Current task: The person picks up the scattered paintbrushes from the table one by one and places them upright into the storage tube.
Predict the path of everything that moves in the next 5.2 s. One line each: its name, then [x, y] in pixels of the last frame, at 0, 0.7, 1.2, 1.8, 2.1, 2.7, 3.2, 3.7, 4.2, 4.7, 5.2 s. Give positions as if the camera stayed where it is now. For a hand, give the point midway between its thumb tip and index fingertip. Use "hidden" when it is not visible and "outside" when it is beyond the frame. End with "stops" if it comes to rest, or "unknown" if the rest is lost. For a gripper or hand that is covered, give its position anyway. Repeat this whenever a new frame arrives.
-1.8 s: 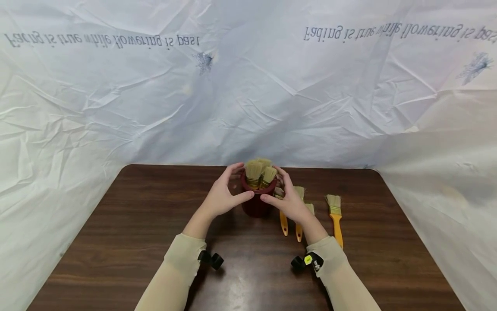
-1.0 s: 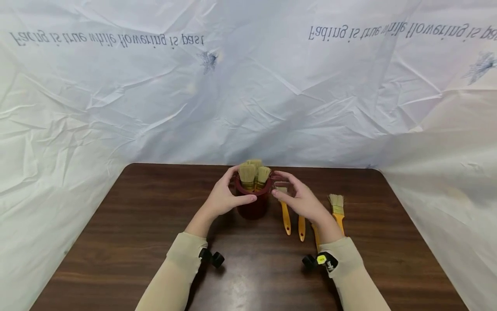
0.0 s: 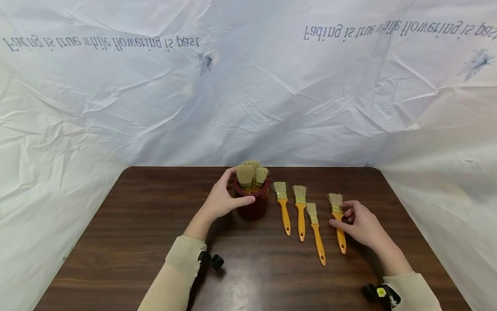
yellow-handled paintbrush: [339, 219] [340, 212] [327, 182] [277, 153] [256, 166] [248, 185] stops
narrow yellow-handled paintbrush: [316, 232] [316, 232] [316, 232] [316, 232] [316, 232] [316, 232] [316, 232] [316, 232] [316, 232] [316, 232] [326, 219]
right hand: [340, 216] [343, 212] [329, 178] [275, 149] [256, 164] [252, 180] [249, 181] [258, 182] [294, 183] [315, 213] [325, 211]

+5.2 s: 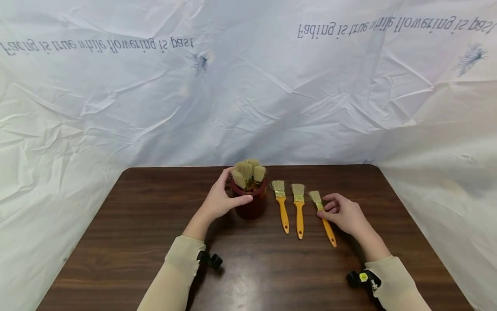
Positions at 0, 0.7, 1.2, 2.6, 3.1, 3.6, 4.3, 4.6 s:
narrow yellow-handled paintbrush: [324, 218] [326, 215] [326, 205] [261, 162] [258, 178] [258, 185] stops
right hand: [323, 209] [326, 212] [326, 201] [262, 164] [260, 176] [268, 177] [288, 180] [301, 191]

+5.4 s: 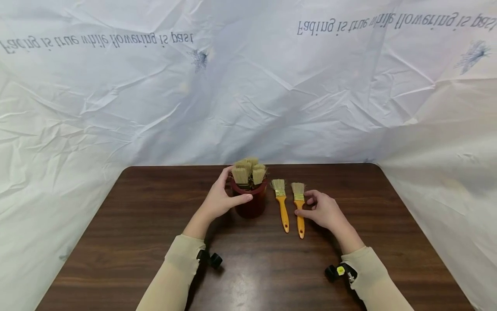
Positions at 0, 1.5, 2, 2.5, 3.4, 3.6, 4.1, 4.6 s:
yellow-handled paintbrush: [300, 208] [305, 193] [297, 171] [259, 154] [242, 181] stops
right hand: [303, 205] [307, 190] [301, 170] [262, 156] [247, 180] [250, 176] [248, 178] [263, 173]

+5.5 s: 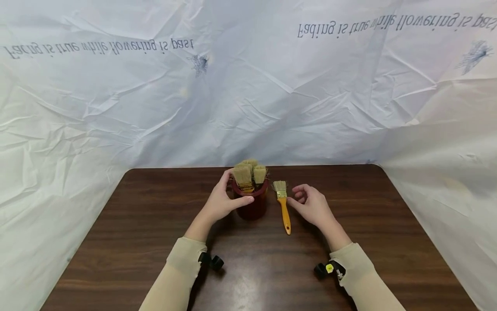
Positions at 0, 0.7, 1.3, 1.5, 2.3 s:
yellow-handled paintbrush: [283, 206] [287, 205] [294, 204] [294, 203] [298, 178]
right hand: [292, 196] [290, 204] [294, 203] [295, 202] [298, 178]

